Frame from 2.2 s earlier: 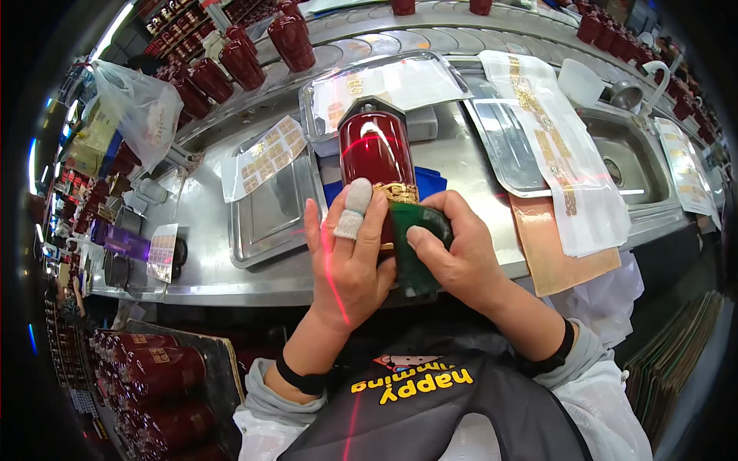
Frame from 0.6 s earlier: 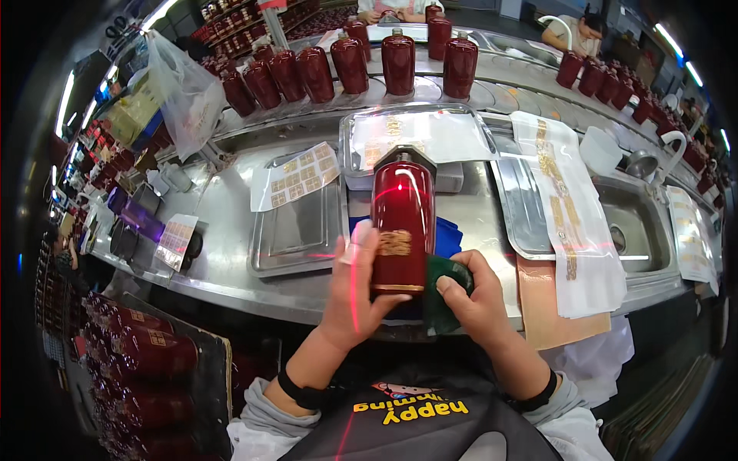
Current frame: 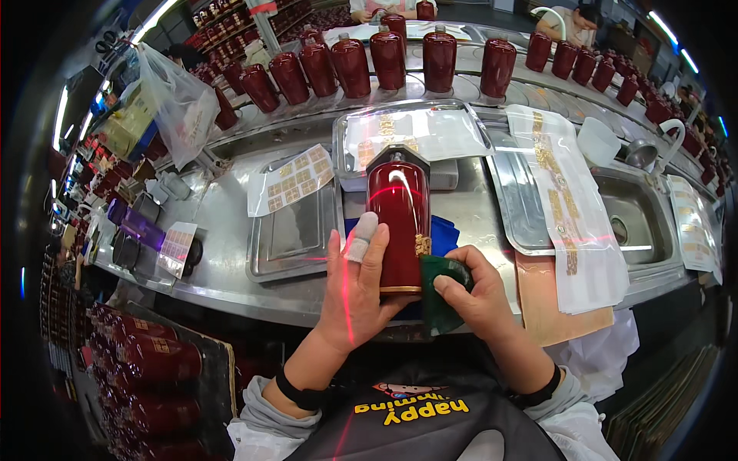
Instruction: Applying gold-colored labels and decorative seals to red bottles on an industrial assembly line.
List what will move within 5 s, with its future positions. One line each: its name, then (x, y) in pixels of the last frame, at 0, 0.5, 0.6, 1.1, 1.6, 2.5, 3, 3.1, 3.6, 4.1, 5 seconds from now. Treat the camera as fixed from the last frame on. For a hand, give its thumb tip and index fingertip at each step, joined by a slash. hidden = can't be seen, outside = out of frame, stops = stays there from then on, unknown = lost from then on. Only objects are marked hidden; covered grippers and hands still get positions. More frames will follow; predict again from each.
green squeegee: (443, 293) (430, 250) (413, 252) (457, 263) (445, 267) (495, 249) (478, 243) (488, 236) (450, 214) (491, 229) (440, 209)
square gold seal decal: hidden hidden hidden hidden hidden hidden hidden hidden (417, 245) (455, 231) (402, 216)
left hand: (413, 296)/(377, 227) (410, 295)/(371, 228) (408, 302)/(365, 234) (392, 296)/(354, 230) (403, 301)/(377, 226) (275, 173)/(269, 167) (275, 152)/(274, 151) (290, 147)/(287, 146) (396, 253)/(408, 229) (412, 305)/(391, 217) (397, 222)/(364, 175)
right hand: (436, 280)/(443, 266) (429, 264)/(420, 237) (431, 274)/(422, 254) (448, 271)/(449, 254) (443, 272)/(444, 254) (489, 251)/(495, 239) (477, 242)/(477, 228) (485, 237)/(486, 216) (435, 251)/(441, 238) (463, 237)/(471, 233) (408, 219)/(417, 210)

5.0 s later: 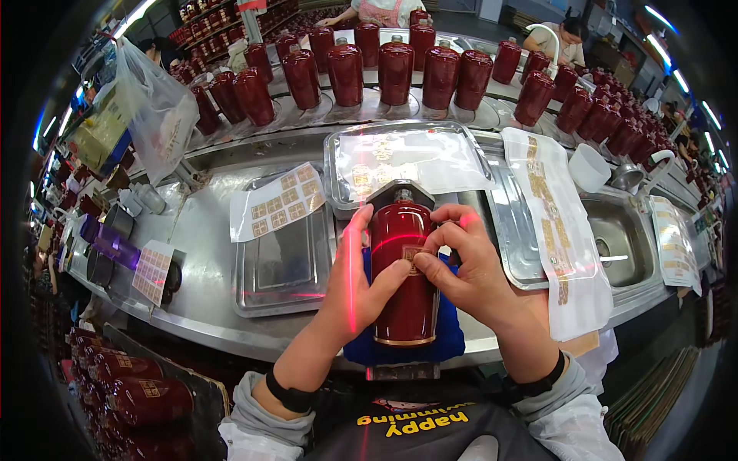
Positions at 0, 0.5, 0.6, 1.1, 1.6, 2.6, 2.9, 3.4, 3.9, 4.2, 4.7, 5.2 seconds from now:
left hand: (408, 266)/(369, 209) (404, 244)/(378, 208) (402, 250)/(376, 209) (385, 242)/(377, 206) (399, 253)/(374, 210) (404, 251)/(376, 209) (403, 253)/(375, 210) (399, 241)/(380, 210) unknown
right hand: (419, 262)/(428, 252) (430, 289)/(426, 247) (430, 290)/(427, 247) (428, 289)/(424, 244) (425, 290)/(420, 249) (444, 279)/(417, 245) (442, 281)/(416, 245) (447, 280)/(419, 242) (446, 281)/(420, 245) (445, 281)/(419, 242) stops

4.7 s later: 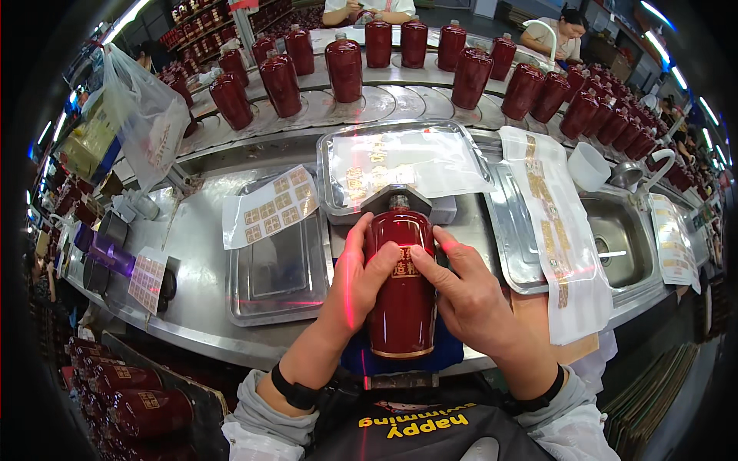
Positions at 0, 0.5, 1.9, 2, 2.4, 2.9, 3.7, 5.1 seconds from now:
green squeegee: hidden hidden (462, 257) (455, 260) (460, 255) (470, 257) (489, 260) (504, 224)
square gold seal decal: (405, 262) (404, 263) (410, 261) (406, 262) (413, 263) (417, 271) (432, 277) (462, 234)
left hand: (393, 247)/(375, 217) (396, 253)/(370, 217) (389, 243)/(418, 190) (382, 248)/(398, 199) (396, 255)/(396, 243) (401, 268)/(400, 255) (410, 276)/(409, 268) (368, 263)/(363, 231)
right hand: (441, 288)/(413, 250) (439, 292)/(413, 255) (450, 245)/(451, 226) (442, 249)/(442, 230) (455, 243)/(444, 226) (430, 273)/(423, 253) (453, 267)/(455, 252) (476, 231)/(481, 224)

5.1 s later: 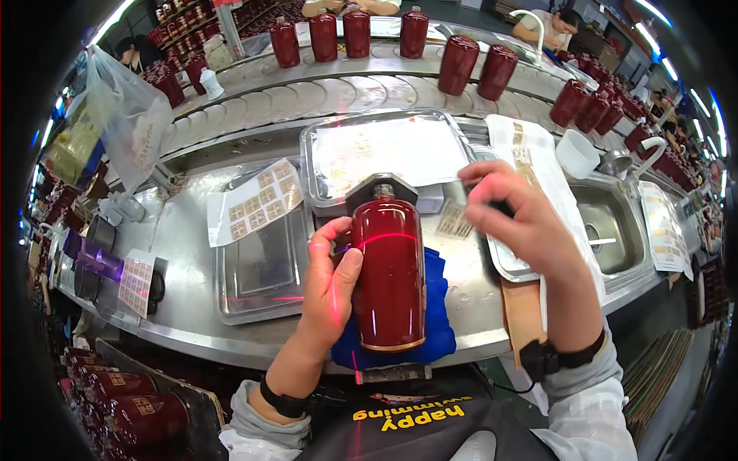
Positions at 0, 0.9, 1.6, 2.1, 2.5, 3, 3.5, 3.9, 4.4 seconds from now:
green squeegee: (498, 210) (441, 246) (442, 248) (442, 244) (428, 223) (407, 194) (403, 254) (424, 272) (462, 244)
square gold seal decal: (455, 220) (397, 255) (397, 254) (398, 249) (399, 252) (403, 248) stops
left hand: (359, 251)/(353, 220) (385, 246)/(362, 204) (386, 249)/(362, 206) (376, 243)/(363, 203) (388, 247)/(362, 205) (381, 257)/(360, 210) (353, 274)/(343, 227) (356, 293)/(339, 241) (418, 321)/(415, 249)
right hand: (469, 217)/(474, 210) (418, 276)/(406, 240) (417, 279)/(409, 240) (419, 277)/(408, 238) (434, 261)/(428, 221) (406, 211)/(402, 189) (406, 251)/(400, 232) (430, 286)/(427, 270) (455, 236)/(460, 226)

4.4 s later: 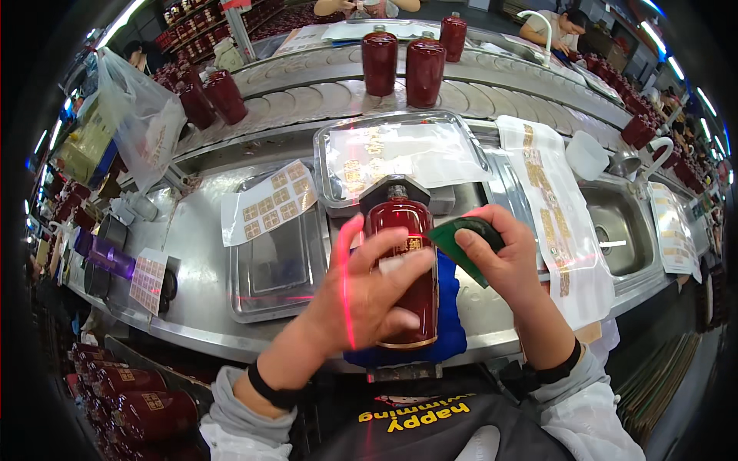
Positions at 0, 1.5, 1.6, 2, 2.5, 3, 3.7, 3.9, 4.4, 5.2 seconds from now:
red bottle with gold band: (402, 271) outside outside outside outside hidden hidden hidden hidden hidden
green squeegee: (465, 244) (526, 230) (525, 232) (543, 190) (574, 169) hidden hidden hidden (520, 244) hidden
square gold seal decal: (411, 244) outside outside outside hidden hidden hidden hidden hidden hidden
red bottle: (226, 97) (226, 97) (226, 97) (226, 97) (226, 97) (226, 97) (491, 56) (534, 63) (434, 286) (406, 278)
left hand: (423, 320)/(419, 250) outside outside outside unknown
right hand: (458, 237)/(463, 227) (549, 218)/(533, 193) (546, 218)/(530, 193) (554, 168)/(542, 159) (574, 154)/(558, 131) (544, 77)/(535, 59) (481, 46)/(488, 41) (516, 53)/(523, 54) (484, 203)/(478, 207) (437, 169)/(415, 167)

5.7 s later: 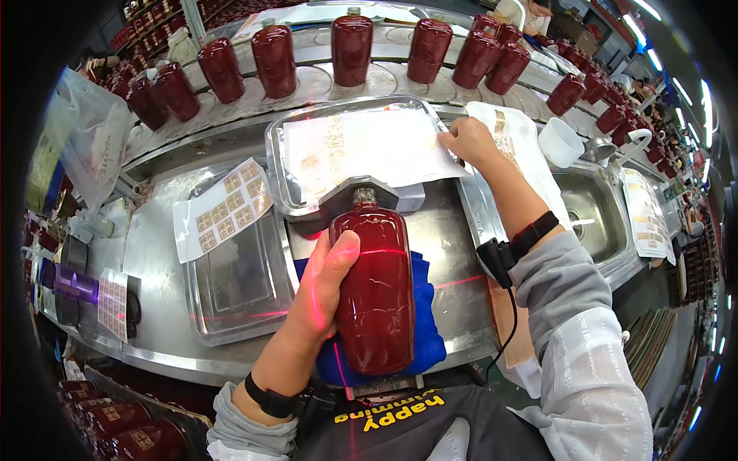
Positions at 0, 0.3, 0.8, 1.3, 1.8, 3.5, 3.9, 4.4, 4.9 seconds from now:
green squeegee: hidden hidden hidden (402, 229) (397, 227) hidden hidden (439, 246) (394, 279)
tall gold lettering decal: hidden hidden (385, 274) (375, 274) (372, 270) (369, 266) (374, 265) (374, 267) (373, 261)
left hand: (351, 237)/(370, 221) (339, 233)/(378, 230) (325, 247)/(364, 211) (374, 286)/(321, 222) (374, 288)/(319, 223) (359, 226)/(346, 204) (362, 263)/(357, 219) (376, 289)/(373, 229) (306, 300)/(292, 246)
right hand: (441, 141)/(453, 144) (455, 130)/(459, 127) (388, 242)/(397, 231) (368, 242)/(380, 229) (363, 240)/(382, 227) (407, 255)/(397, 209) (403, 262)/(395, 212) (440, 234)/(445, 211) (407, 300)/(398, 290)

